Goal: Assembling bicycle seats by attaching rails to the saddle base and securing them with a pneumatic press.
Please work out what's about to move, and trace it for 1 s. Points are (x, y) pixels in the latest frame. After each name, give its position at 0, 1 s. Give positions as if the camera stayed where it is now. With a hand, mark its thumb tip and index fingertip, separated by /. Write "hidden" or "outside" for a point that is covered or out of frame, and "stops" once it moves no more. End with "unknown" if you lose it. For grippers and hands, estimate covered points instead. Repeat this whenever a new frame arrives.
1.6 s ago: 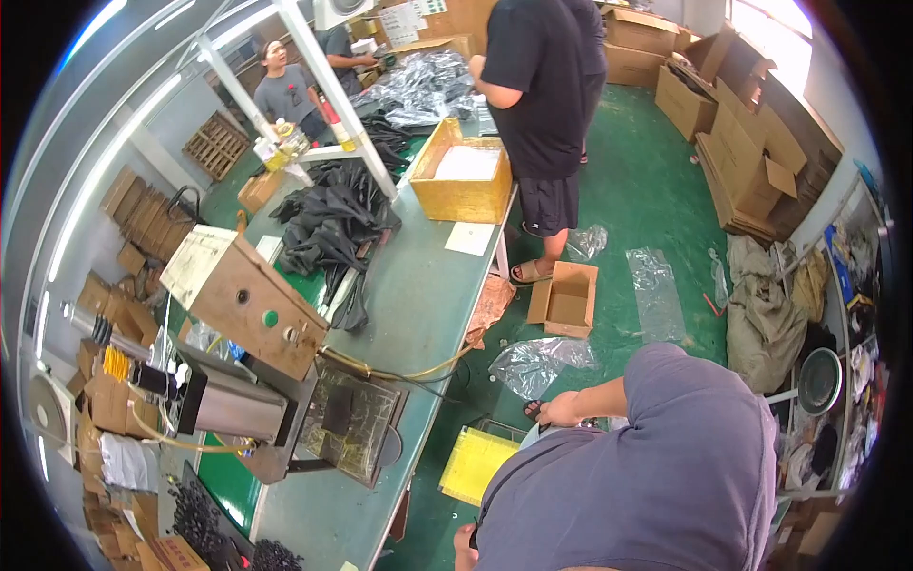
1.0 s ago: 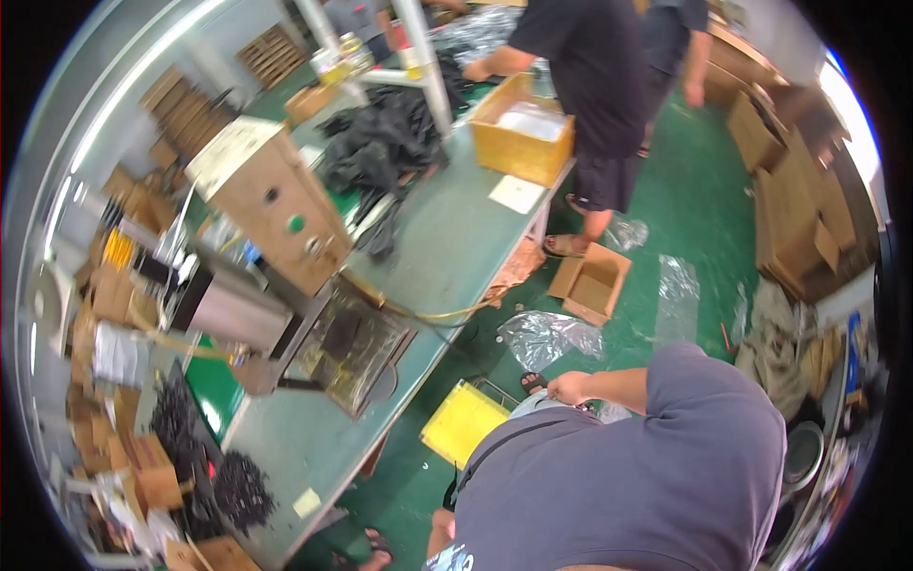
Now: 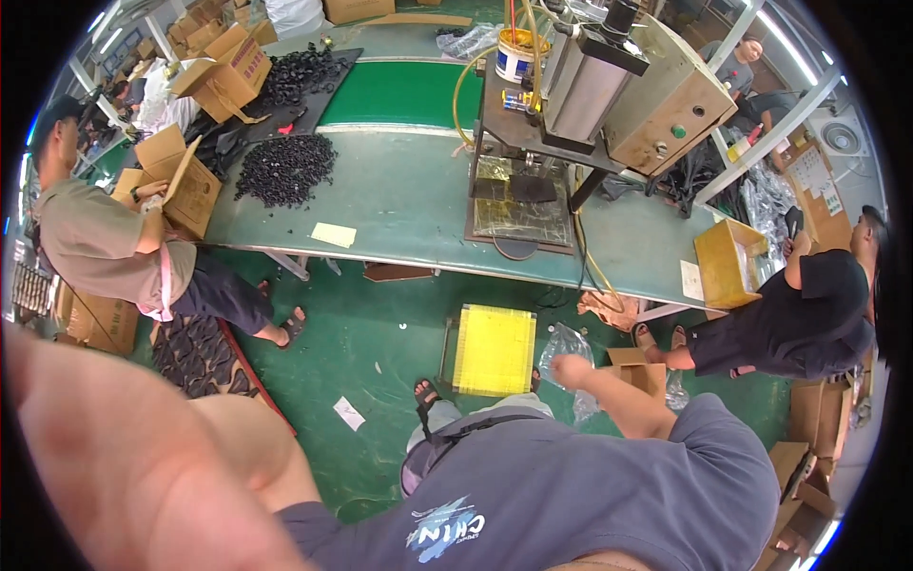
right hand: (553, 375)/(551, 370) (561, 482)/(559, 476)

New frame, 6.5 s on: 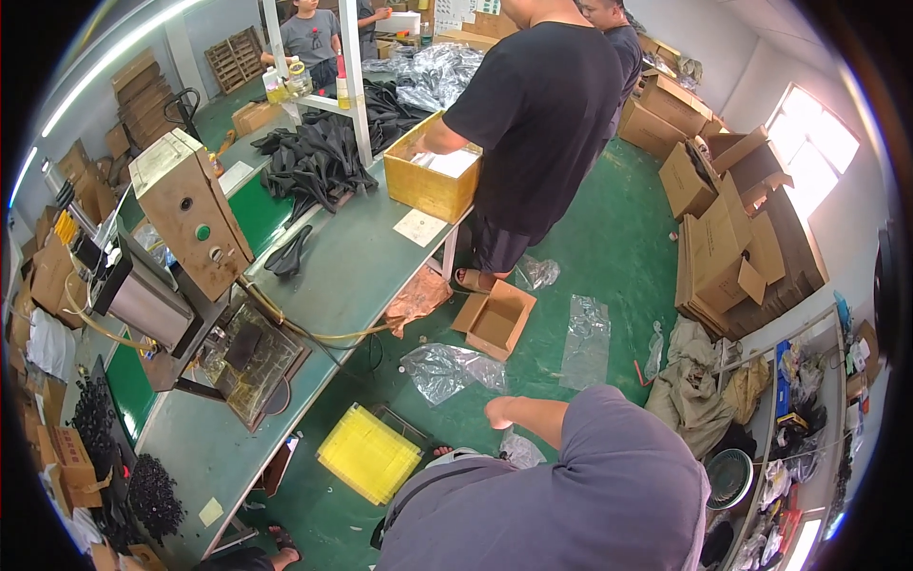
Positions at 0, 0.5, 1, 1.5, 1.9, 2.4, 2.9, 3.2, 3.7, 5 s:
right hand: (497, 424)/(492, 421) (478, 454)/(475, 449) (465, 445)/(465, 442) (446, 365)/(444, 365) (446, 349)/(443, 350) (447, 348)/(445, 349) (449, 348)/(444, 350) (450, 353)/(446, 354) (451, 381)/(448, 379) (450, 393)/(450, 392)

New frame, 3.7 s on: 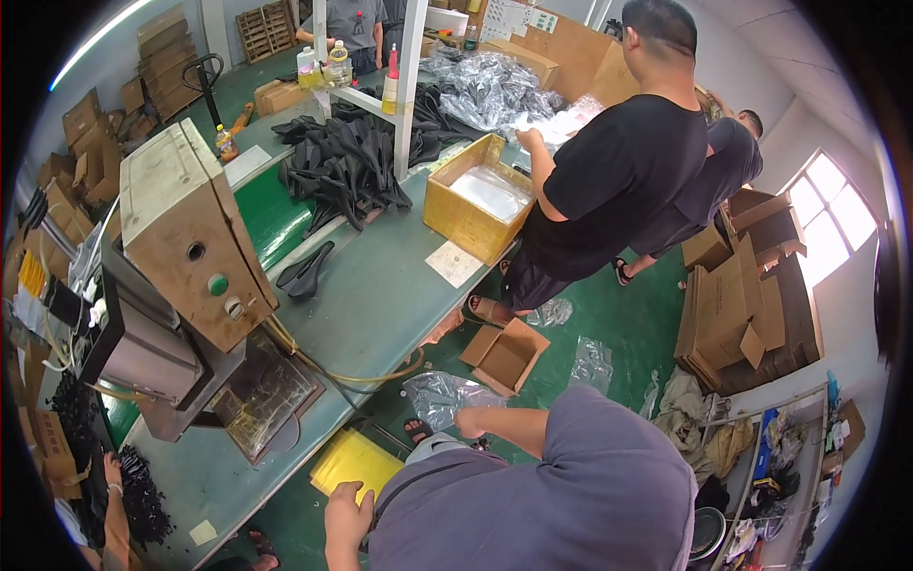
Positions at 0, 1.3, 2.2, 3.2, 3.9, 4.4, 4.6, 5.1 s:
left hand: (369, 495)/(359, 487) (361, 520)/(345, 513) (359, 519)/(343, 512) unknown
right hand: (465, 433)/(460, 429) (463, 446)/(461, 442) (459, 440)/(456, 439) (459, 440)/(455, 435) (454, 455)/(447, 449) (429, 437)/(423, 431) (407, 412)/(406, 409) (372, 359)/(375, 364)

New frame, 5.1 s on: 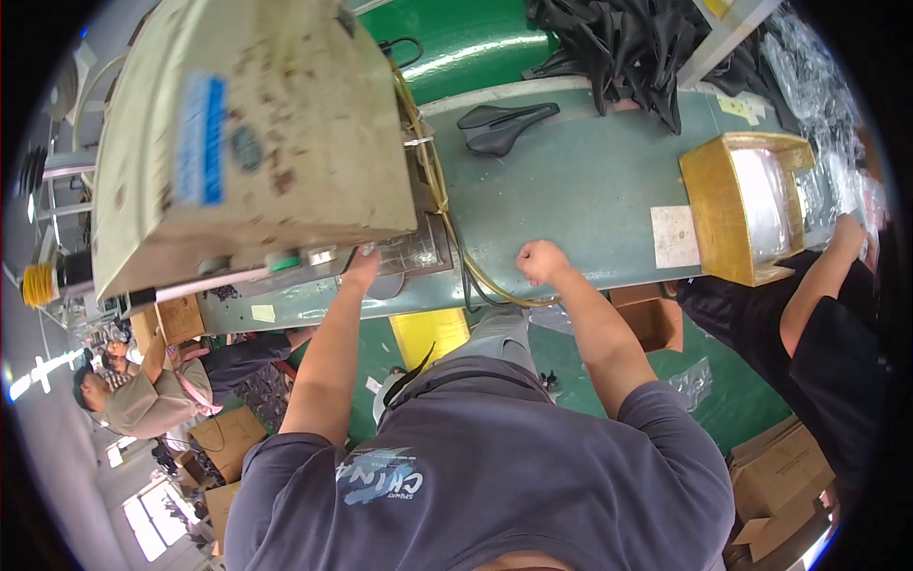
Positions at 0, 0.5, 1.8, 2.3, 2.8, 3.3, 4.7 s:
black rectangular rubber sheet: hidden hidden (402, 296) (401, 299) (405, 305) (409, 291) (404, 270)
left hand: (378, 254)/(366, 241) (361, 209)/(354, 219) (400, 294)/(404, 279) (399, 294)/(403, 279) (400, 296)/(407, 280) (392, 292)/(397, 283) (400, 267)/(400, 268)
right hand: (520, 264)/(520, 268) (511, 265)/(514, 266) (414, 301)/(426, 290) (412, 301)/(423, 290) (414, 308)/(421, 293) (413, 295)/(418, 286) (447, 289)/(456, 272)

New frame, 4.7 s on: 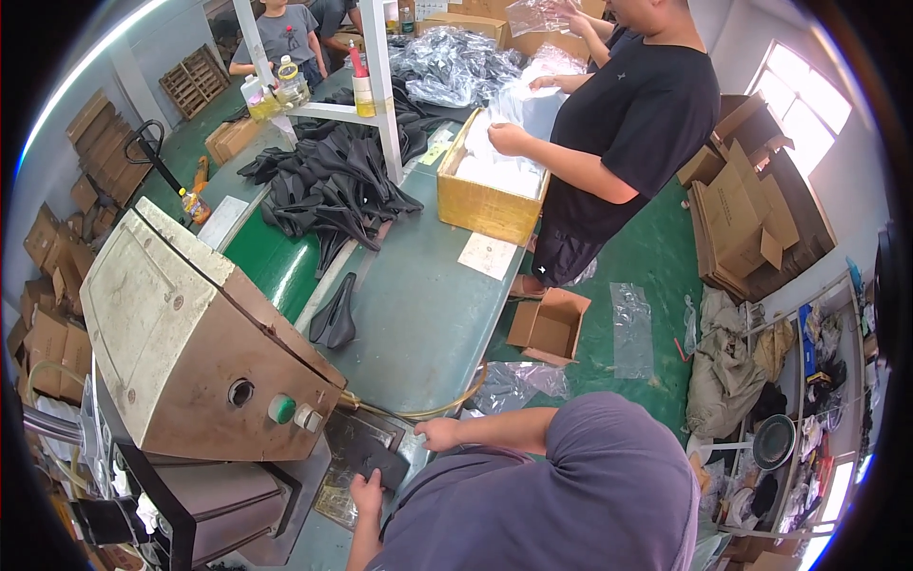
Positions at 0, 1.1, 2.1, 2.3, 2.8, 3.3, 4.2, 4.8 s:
black rectangular rubber sheet: (378, 463) (371, 463) (356, 469) (351, 467) (352, 468) (356, 469) (394, 475) (387, 475)
left hand: (376, 470)/(376, 471) (370, 470)/(370, 477) (355, 477)/(353, 472) (350, 476)/(350, 472) (353, 477)/(351, 472) (356, 477)/(356, 473) (394, 483)/(385, 469) (365, 480)/(372, 474)
right hand: (418, 448)/(412, 434) (429, 424)/(433, 420) (425, 421)/(432, 418) (424, 420)/(432, 418) (425, 419)/(433, 418) (424, 419)/(432, 417) (393, 474)/(386, 473) (391, 476)/(383, 475)

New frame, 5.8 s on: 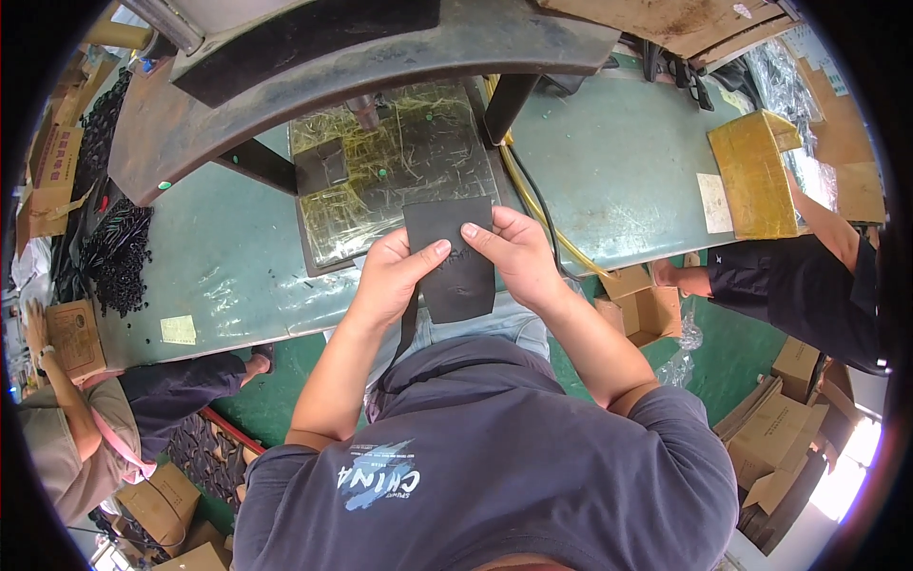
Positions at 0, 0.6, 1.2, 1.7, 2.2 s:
black rectangular rubber sheet: (452, 258) (403, 183) (372, 114) stops
left hand: (441, 245)/(449, 233) (360, 175)/(347, 167) (342, 122)/(324, 104) (363, 129)/(354, 113) (364, 125)/(359, 107)
right hand: (465, 228)/(456, 224) (432, 169)/(430, 146) (387, 150)/(392, 118) (379, 143)/(385, 108) (379, 140)/(387, 100)

